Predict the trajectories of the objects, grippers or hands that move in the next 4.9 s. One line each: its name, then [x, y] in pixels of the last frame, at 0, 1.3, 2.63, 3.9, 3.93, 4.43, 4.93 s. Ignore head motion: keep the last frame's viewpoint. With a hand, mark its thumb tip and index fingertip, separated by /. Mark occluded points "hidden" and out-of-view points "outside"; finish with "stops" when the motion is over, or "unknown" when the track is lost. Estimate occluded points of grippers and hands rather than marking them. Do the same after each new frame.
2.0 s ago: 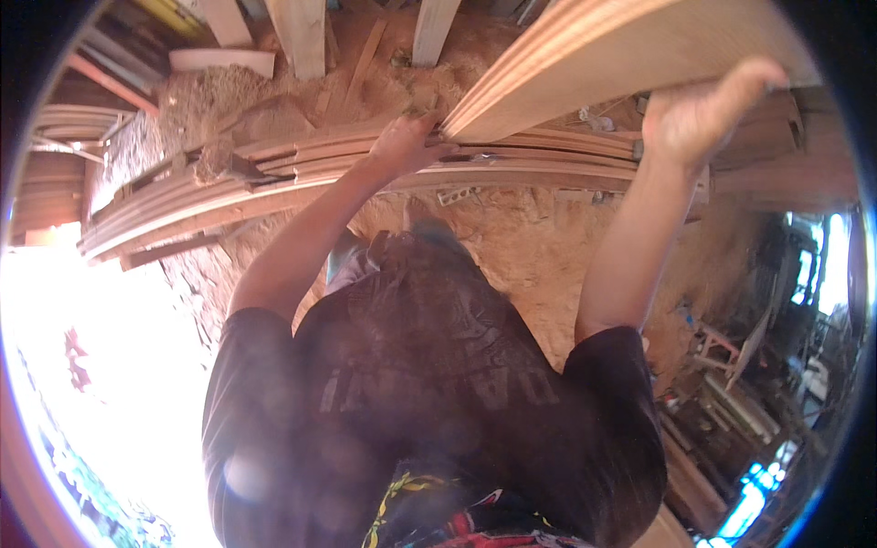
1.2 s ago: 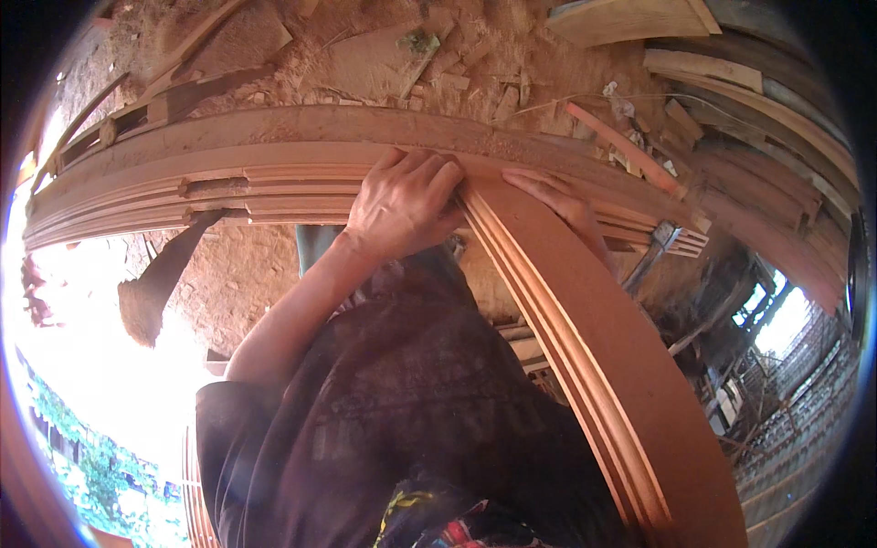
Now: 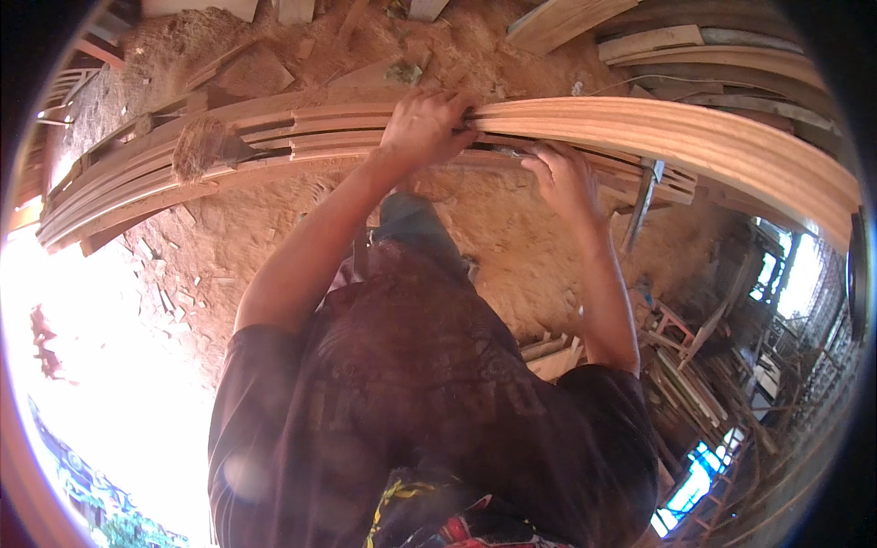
wooden board with moulded edge and tenons: [692, 140] [761, 168] [760, 197] [658, 153] [656, 150] [593, 55] [600, 141]
chisel with frayed wooden handle: [210, 148] [210, 148] [210, 148] [244, 150] [241, 154] [51, 188] [82, 143]
left hand: [472, 133]/[466, 106] [429, 146]/[410, 84] [427, 149]/[427, 97] [314, 105]/[290, 92] [310, 99]/[292, 90] [80, 137]/[73, 150] [102, 117]/[96, 126]

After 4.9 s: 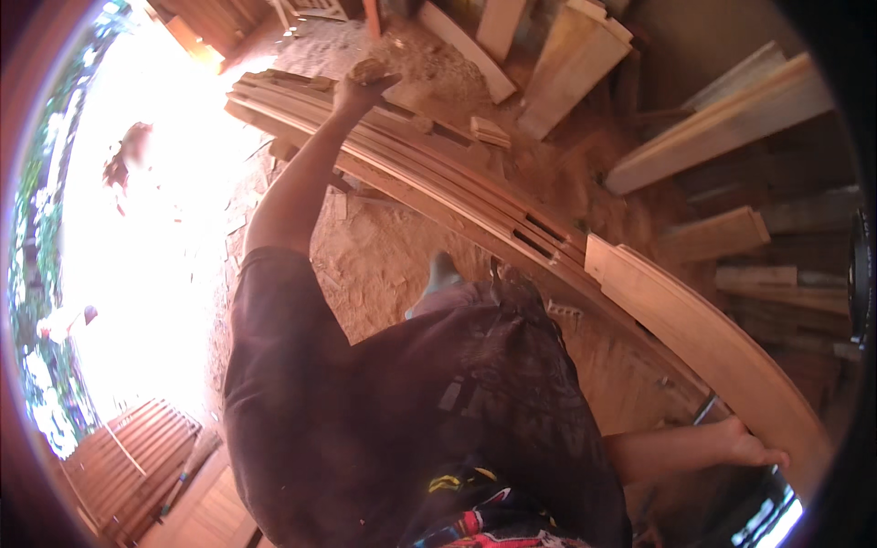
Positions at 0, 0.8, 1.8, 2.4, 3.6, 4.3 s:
wooden board with moulded edge and tenons: [719, 349] [708, 382] [690, 223] [633, 227] [615, 221] [774, 252]
left hand: [393, 77]/[375, 76] [624, 245]/[645, 260] unknown
right hand: [795, 452]/[809, 424] [732, 409]/[726, 370] [573, 253]/[580, 231] [549, 245]/[557, 223] [544, 243]/[554, 228] [732, 186]/[705, 160]

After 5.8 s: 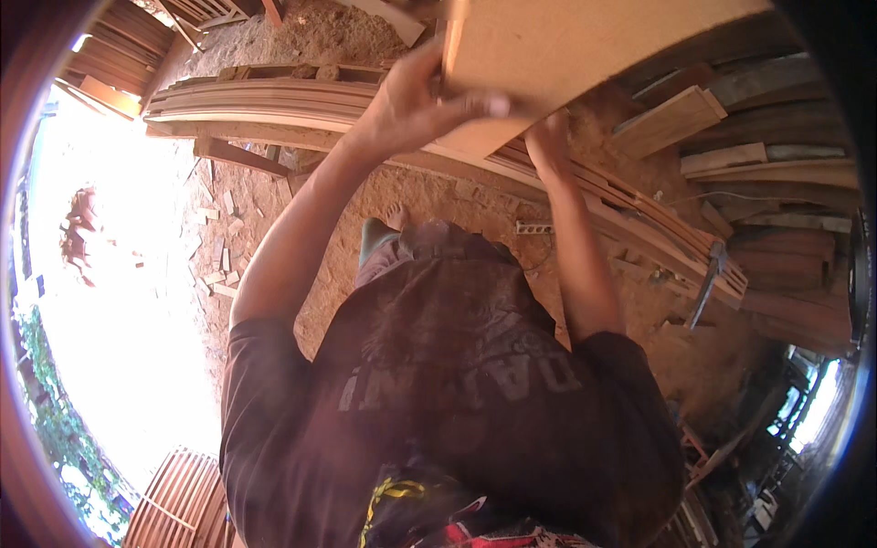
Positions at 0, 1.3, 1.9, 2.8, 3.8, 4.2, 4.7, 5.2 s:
wooden board with moulded edge and tenons: [575, 34] [579, 36] [579, 36] [579, 36] outside outside outside [475, 89]
left hand: [501, 108]/[486, 52] [451, 148]/[446, 121] [452, 149]/[446, 121] [413, 81]/[433, 49] [513, 26]/outside [544, 34]/outside [516, 50]/[513, 8] [502, 59]/[493, 26]
right hand: [509, 97]/[501, 99] [470, 153]/[488, 133] [485, 140]/[495, 116] [489, 155]/[497, 135] [400, 372]/[405, 377] [312, 337]/[310, 337] [440, 373]/[440, 371] [604, 223]/[586, 216]

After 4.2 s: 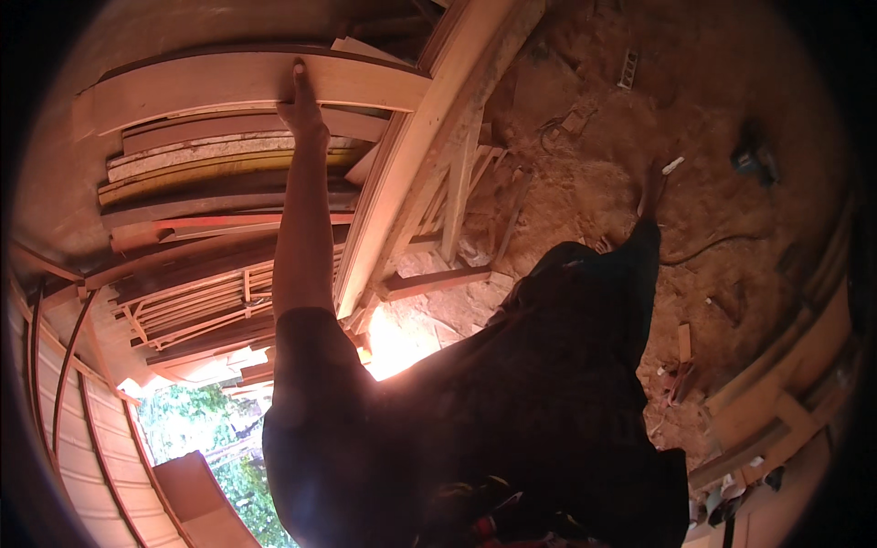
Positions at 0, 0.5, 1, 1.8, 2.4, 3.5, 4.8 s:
wooden board with moulded edge and tenons: [247, 82] [257, 97] [364, 90] [369, 54] [392, 29] [309, 17] [309, 103]
left hand: [301, 65]/[292, 71] [312, 76]/[304, 76] [322, 81]/[317, 84] [363, 85]/[347, 89] [444, 114]/[425, 112] [446, 108]/[428, 108] [448, 121]/[417, 127]
right hand: [605, 344]/[605, 346] [728, 245]/[728, 245] outside/[510, 6] [430, 75]/[430, 72] [440, 96]/[433, 81] [324, 73]/[332, 65] outside

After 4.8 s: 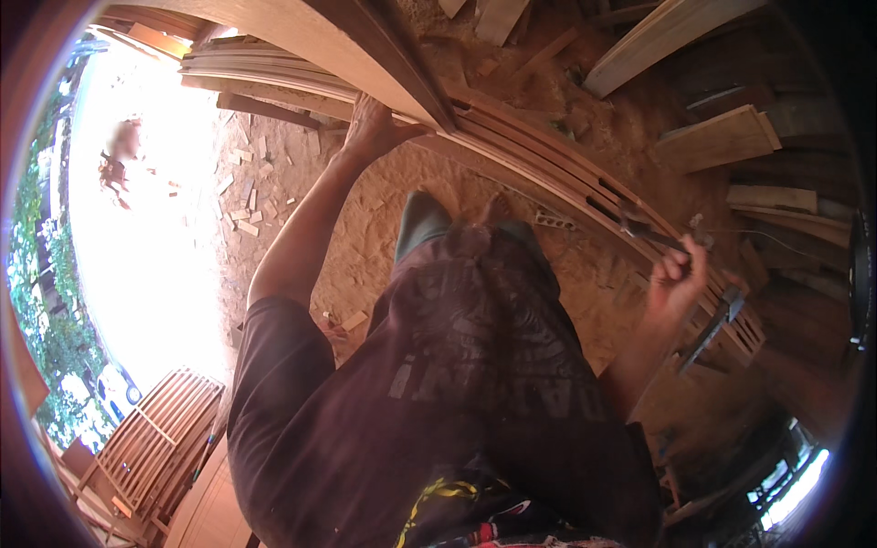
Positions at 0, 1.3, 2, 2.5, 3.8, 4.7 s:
wooden board with moulded edge and tenons: [322, 34] [322, 34] [322, 34] [322, 34] [322, 34] [607, 8]
metal try square: [655, 236] [392, 111] [429, 125] [616, 249] [641, 225] hidden
left hand: [427, 129]/[414, 89] [423, 156]/[415, 151] [456, 182]/[449, 174] [472, 192]/[473, 182] [345, 61]/[359, 52] [401, 75]/[389, 54]
right hand: [691, 240]/[685, 240] [525, 161]/[525, 155] [504, 179]/[506, 159] [634, 238]/[630, 225] [677, 217]/[657, 236] unknown

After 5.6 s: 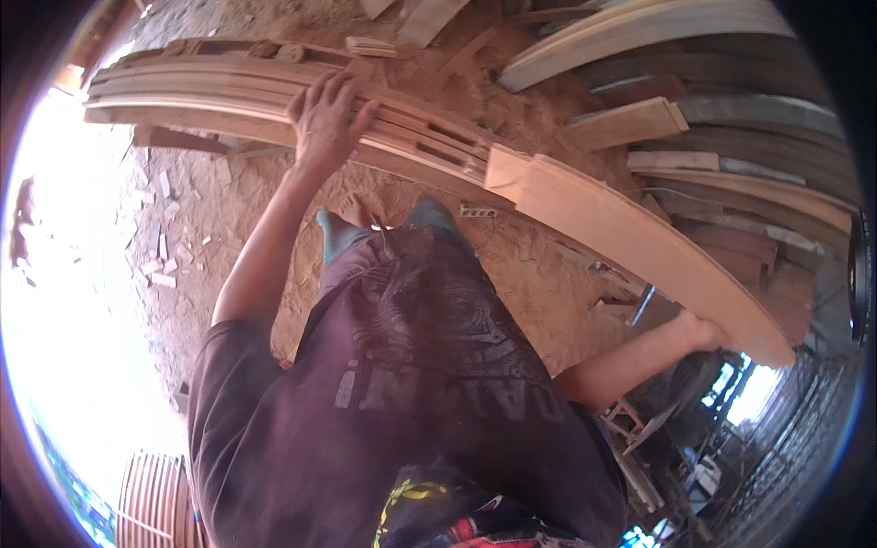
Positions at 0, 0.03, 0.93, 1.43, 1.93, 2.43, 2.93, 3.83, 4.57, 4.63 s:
wooden board with moulded edge and tenons: [658, 247] [649, 252] [513, 134] [553, 180] [556, 178] [554, 163] [567, 125] [236, 283] [274, 281] [270, 279]
left hand: [374, 105]/[358, 79] [378, 105]/[364, 78] [417, 240]/[407, 214] [422, 259]/[418, 248] [429, 253]/[435, 228] [450, 249]/[446, 241] [564, 204]/[520, 129] [176, 332]/[181, 328] [216, 327]/[224, 325] [213, 324]/[220, 324]
right hand: [753, 348]/[754, 312] [745, 339]/[745, 304] [627, 105]/[610, 96] [655, 112]/[657, 126] [660, 121]/[661, 133] [646, 123]/[647, 137] [711, 148]/[666, 84] [326, 36]/[314, 22] [304, 35]/[285, 28] [301, 29]/[284, 20]

